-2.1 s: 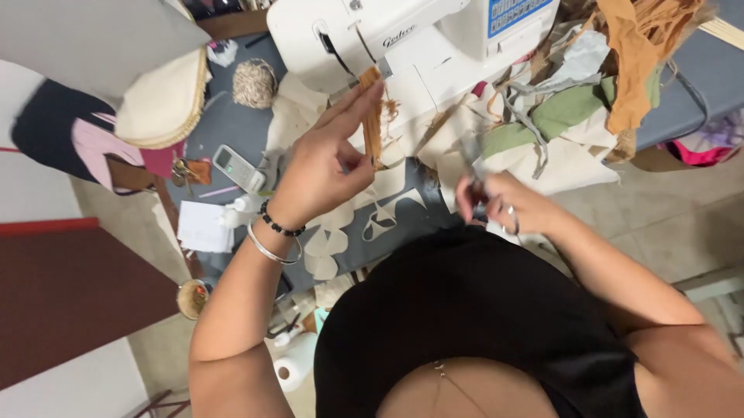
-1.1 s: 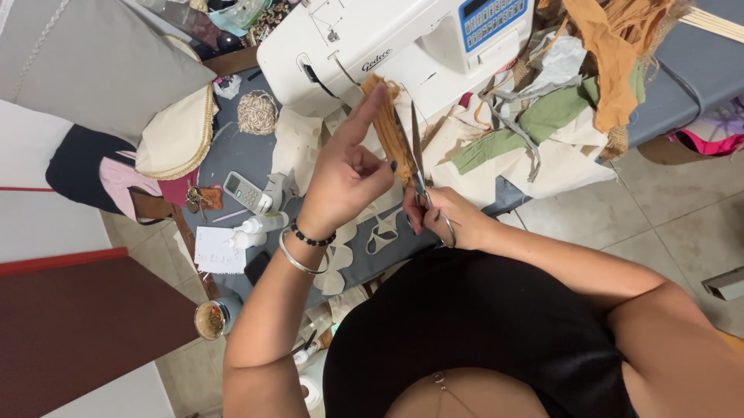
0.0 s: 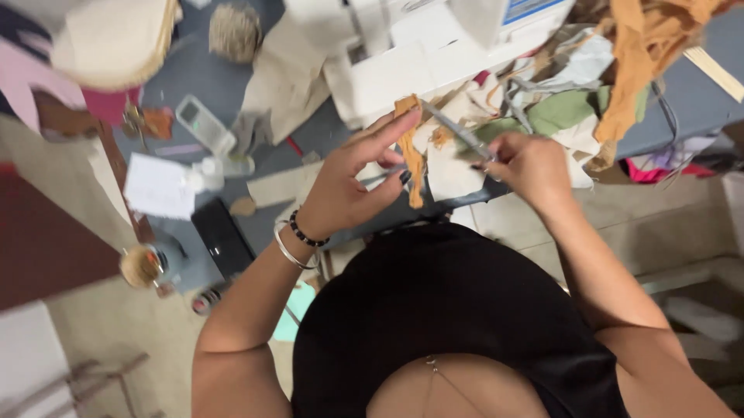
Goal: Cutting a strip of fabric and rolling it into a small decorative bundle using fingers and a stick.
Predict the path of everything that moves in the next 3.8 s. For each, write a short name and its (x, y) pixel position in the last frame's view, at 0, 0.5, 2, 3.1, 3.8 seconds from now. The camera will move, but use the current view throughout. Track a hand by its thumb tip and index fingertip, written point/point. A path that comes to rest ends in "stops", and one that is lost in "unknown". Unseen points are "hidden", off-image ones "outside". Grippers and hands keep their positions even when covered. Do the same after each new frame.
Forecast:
orange fabric strip: (412, 151) (326, 213) (361, 247) (261, 259) (286, 262)
silver scissors: (467, 139) (404, 149) stops
left hand: (406, 175)/(412, 117) (322, 229)/(309, 196) (335, 257)/(327, 236) (243, 259)/(247, 251) (282, 266)/(281, 259)
right hand: (484, 167)/(493, 152) (333, 224)/(335, 212) (393, 236)/(379, 232) (269, 259)/(279, 250) (272, 269)/(270, 262)

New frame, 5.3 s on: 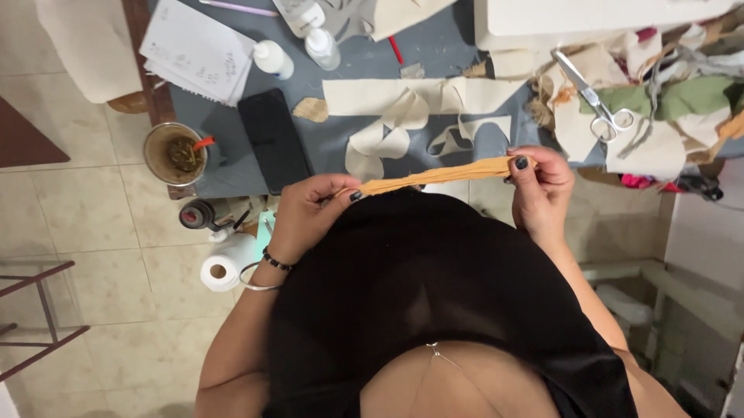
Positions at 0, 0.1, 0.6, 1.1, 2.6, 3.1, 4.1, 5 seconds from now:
orange fabric strip: (436, 175) (439, 180) (459, 190) (470, 187) hidden hidden (685, 209) (439, 161)
thin wooden stick: hidden hidden hidden hidden hidden hidden (729, 134) (358, 102)
left hand: (355, 192)/(355, 182) (361, 190)/(361, 181) (387, 186)/(383, 177) (421, 174)/(425, 173) (490, 145)/(491, 136) (479, 144)/(476, 135) (525, 147)/(544, 141) (350, 82)/(368, 48)
right hand: (517, 156)/(516, 150) (523, 165)/(520, 161) (542, 184)/(539, 186) (523, 189)/(526, 182) outside outside (661, 204)/(666, 198) (440, 155)/(433, 150)

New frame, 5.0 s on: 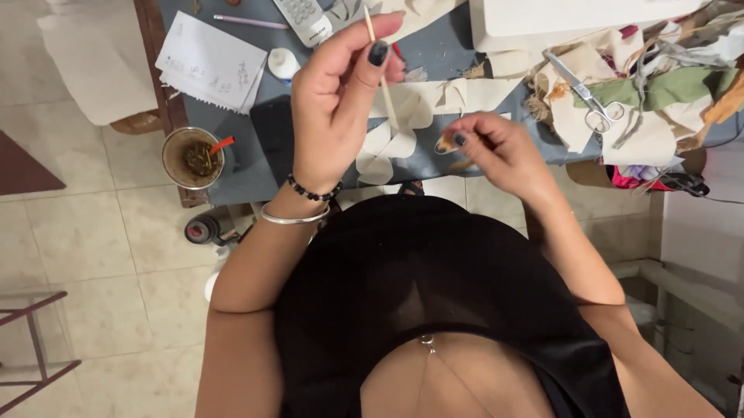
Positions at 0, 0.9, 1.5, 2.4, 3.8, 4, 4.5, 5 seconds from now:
orange fabric strip: (449, 144) (442, 153) (445, 143) (476, 139) (443, 155) (444, 156) (446, 165) (449, 169)
thin wooden stick: (381, 70) (397, 152) (390, 159) (411, 132) (363, 183) (361, 183) (366, 187) (357, 186)
left hand: (375, 49)/(391, 18) (445, 144)/(439, 138) (436, 147)/(434, 142) (425, 147)/(450, 124) (430, 157)/(439, 136) (427, 156)/(431, 144) (430, 155)/(434, 151) (436, 167)/(440, 172)
right hand: (450, 137)/(443, 134) (436, 158)/(441, 148) (450, 139)/(445, 131) (478, 129)/(475, 122) (452, 152)/(445, 145) (454, 153)/(447, 146) (449, 154)/(452, 148) (446, 162)/(447, 159)

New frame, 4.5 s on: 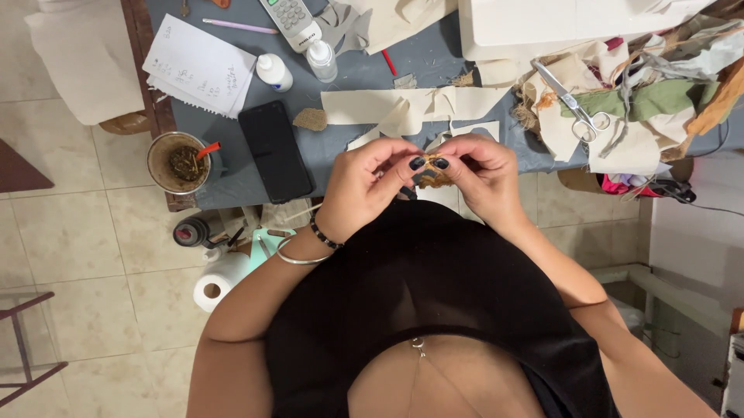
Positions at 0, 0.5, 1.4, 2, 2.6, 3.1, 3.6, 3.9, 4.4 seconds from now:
orange fabric strip: (431, 170) (435, 174) (428, 167) (426, 164) (427, 152) (415, 162) (409, 176) (404, 178) (410, 181)
thin wooden stick: (351, 193) (342, 192) (325, 190) (345, 196) (354, 185) (320, 162) (344, 176) (362, 179) (393, 183)
left hand: (416, 160)/(419, 155) (421, 172)/(426, 177) (421, 160)/(419, 159) (414, 163)/(424, 152) (411, 154)/(421, 145) (402, 150)/(418, 138) (393, 165)/(416, 152) (396, 174)/(415, 168) (403, 156)/(400, 167)
right hand: (435, 158)/(437, 153) (432, 167)/(433, 164) (436, 161)/(432, 146) (425, 159)/(425, 153) (429, 155)/(432, 145) (420, 161)/(425, 167) (431, 165)/(424, 159) (427, 170)/(425, 162) (424, 177)/(423, 173)

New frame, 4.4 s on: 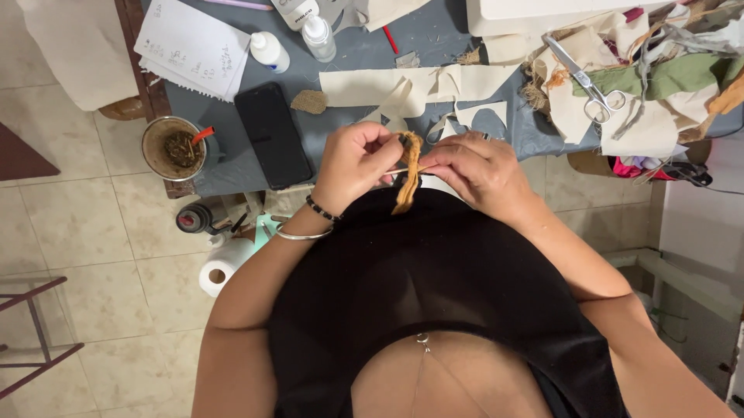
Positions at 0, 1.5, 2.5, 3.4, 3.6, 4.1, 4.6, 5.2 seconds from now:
orange fabric strip: (410, 170) (440, 169) (443, 153) (440, 149) (435, 162) (446, 171) (445, 164) (438, 155)
thin wooden stick: (393, 172) hidden (360, 184) (359, 176) (365, 178) (366, 184) (365, 187) (372, 172)
left hand: (403, 143)/(400, 155) (430, 168)/(440, 159) (411, 142)/(424, 127) (412, 167)/(425, 165) (419, 170)/(425, 173) (428, 179)/(436, 176) (422, 176)/(433, 176) (416, 152)/(424, 144)
right hand: (425, 166)/(424, 161) (454, 158)/(457, 159) (443, 167)/(444, 165) (477, 163)/(451, 142) (428, 186)/(427, 153) (448, 162)/(440, 157) (446, 152)/(442, 144) (446, 169)/(445, 165)

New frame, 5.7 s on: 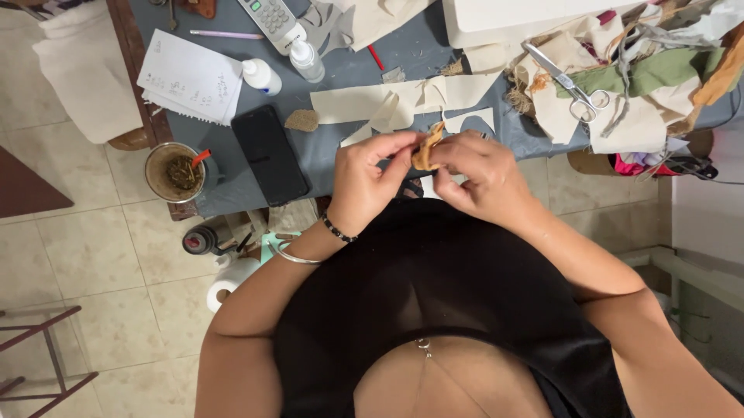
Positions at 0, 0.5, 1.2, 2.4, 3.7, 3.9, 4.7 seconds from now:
orange fabric strip: (428, 150) (455, 102) (436, 173) (524, 129) (480, 122) (486, 125) (483, 144)
left hand: (414, 148)/(422, 135) (442, 157)/(434, 132) (427, 149)/(440, 139) (535, 134)/(531, 114) (485, 116)/(484, 120) (481, 129)/(485, 116) (476, 156)/(503, 119)
right hand: (435, 164)/(426, 163) (440, 140)/(451, 138) (436, 154)/(437, 131) (527, 117)/(535, 114) (501, 88)/(515, 87) (507, 93)/(523, 92) (521, 124)/(513, 120)

